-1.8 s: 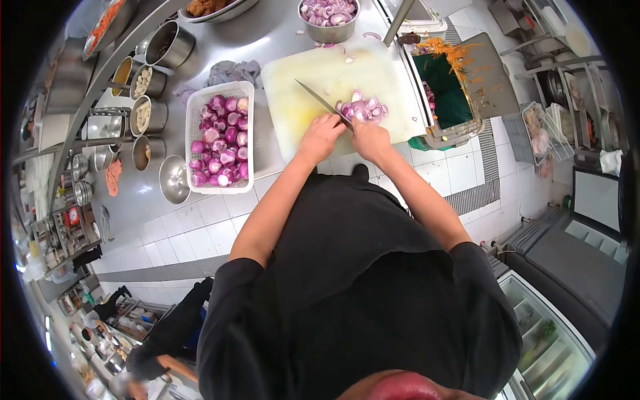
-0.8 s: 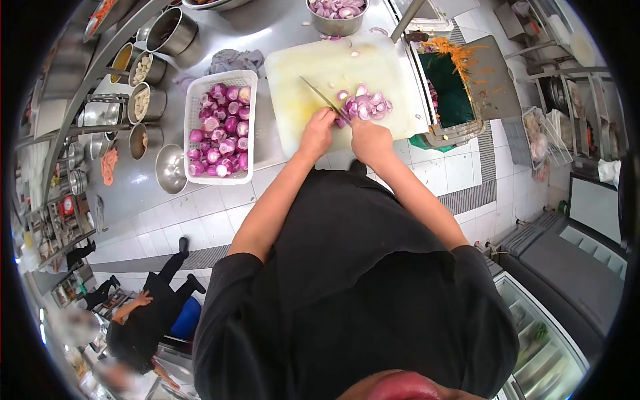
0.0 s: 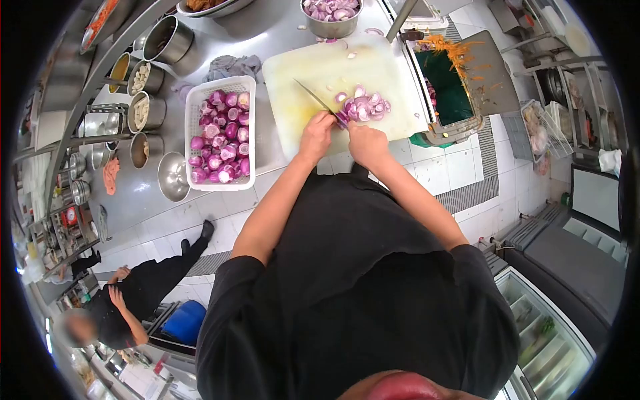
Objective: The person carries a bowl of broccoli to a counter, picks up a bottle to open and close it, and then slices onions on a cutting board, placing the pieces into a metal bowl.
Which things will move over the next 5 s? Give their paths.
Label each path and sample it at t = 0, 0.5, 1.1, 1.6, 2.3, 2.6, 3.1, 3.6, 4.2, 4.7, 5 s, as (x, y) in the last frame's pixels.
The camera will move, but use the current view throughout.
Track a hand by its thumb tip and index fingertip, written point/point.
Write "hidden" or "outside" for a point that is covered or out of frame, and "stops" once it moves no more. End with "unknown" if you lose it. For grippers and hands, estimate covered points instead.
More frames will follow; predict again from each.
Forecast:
kitchen knife with yellow handle: (337, 117) (368, 126) (390, 135) (371, 106) (416, 133) (383, 127) (362, 52) (443, 127) (457, 112) (418, 55) (418, 55)
pile of red onion slices: (365, 106) (365, 106) (383, 103) (360, 78) (335, 1) hidden hidden hidden hidden hidden hidden
metal bowl of sliced onions: (331, 13) (331, 13) (331, 13) (331, 13) (331, 13) (331, 13) (331, 13) (330, 13) (299, 31) (305, 114) (307, 103)
curved red onion slice: (374, 31) (374, 31) (374, 31) (374, 31) (374, 31) (374, 31) (374, 31) (374, 31) (374, 31) (356, 31) hidden
left hand: (333, 120)/(335, 118) (354, 127)/(355, 106) (395, 111)/(394, 93) (370, 72)/(370, 63) (353, 43)/(349, 32) (372, 94)/(369, 76) (340, 0)/outside (307, 10)/(301, 14) (274, 35)/(269, 45) (276, 124)/(276, 133) (328, 115)/(274, 94)
right hand: (356, 134)/(357, 131) (381, 146)/(385, 133) (385, 157)/(388, 157) (368, 129)/(369, 127) (413, 157)/(412, 162) (383, 154)/(385, 158) (368, 90)/(374, 96) (441, 158)/(449, 157) (466, 137)/(467, 130) (347, 27)/(361, 21) (321, 36)/(332, 36)

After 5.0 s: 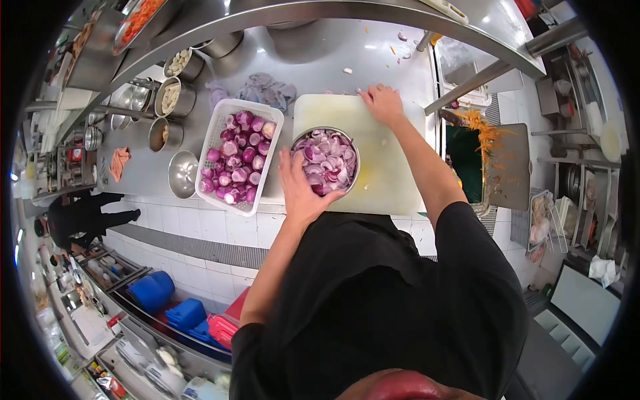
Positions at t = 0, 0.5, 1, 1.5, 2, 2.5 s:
left hand: (340, 185)/(296, 149) (346, 182)/(302, 137) (343, 179)/(304, 138) (341, 183)/(299, 141) (275, 223)/(258, 214) (275, 247)/(263, 239)
right hand: (362, 90)/(373, 92) (340, 107)/(338, 96) (395, 60)/(400, 58) (319, 85)/(327, 79) (321, 113)/(328, 104) (319, 93)/(328, 89)

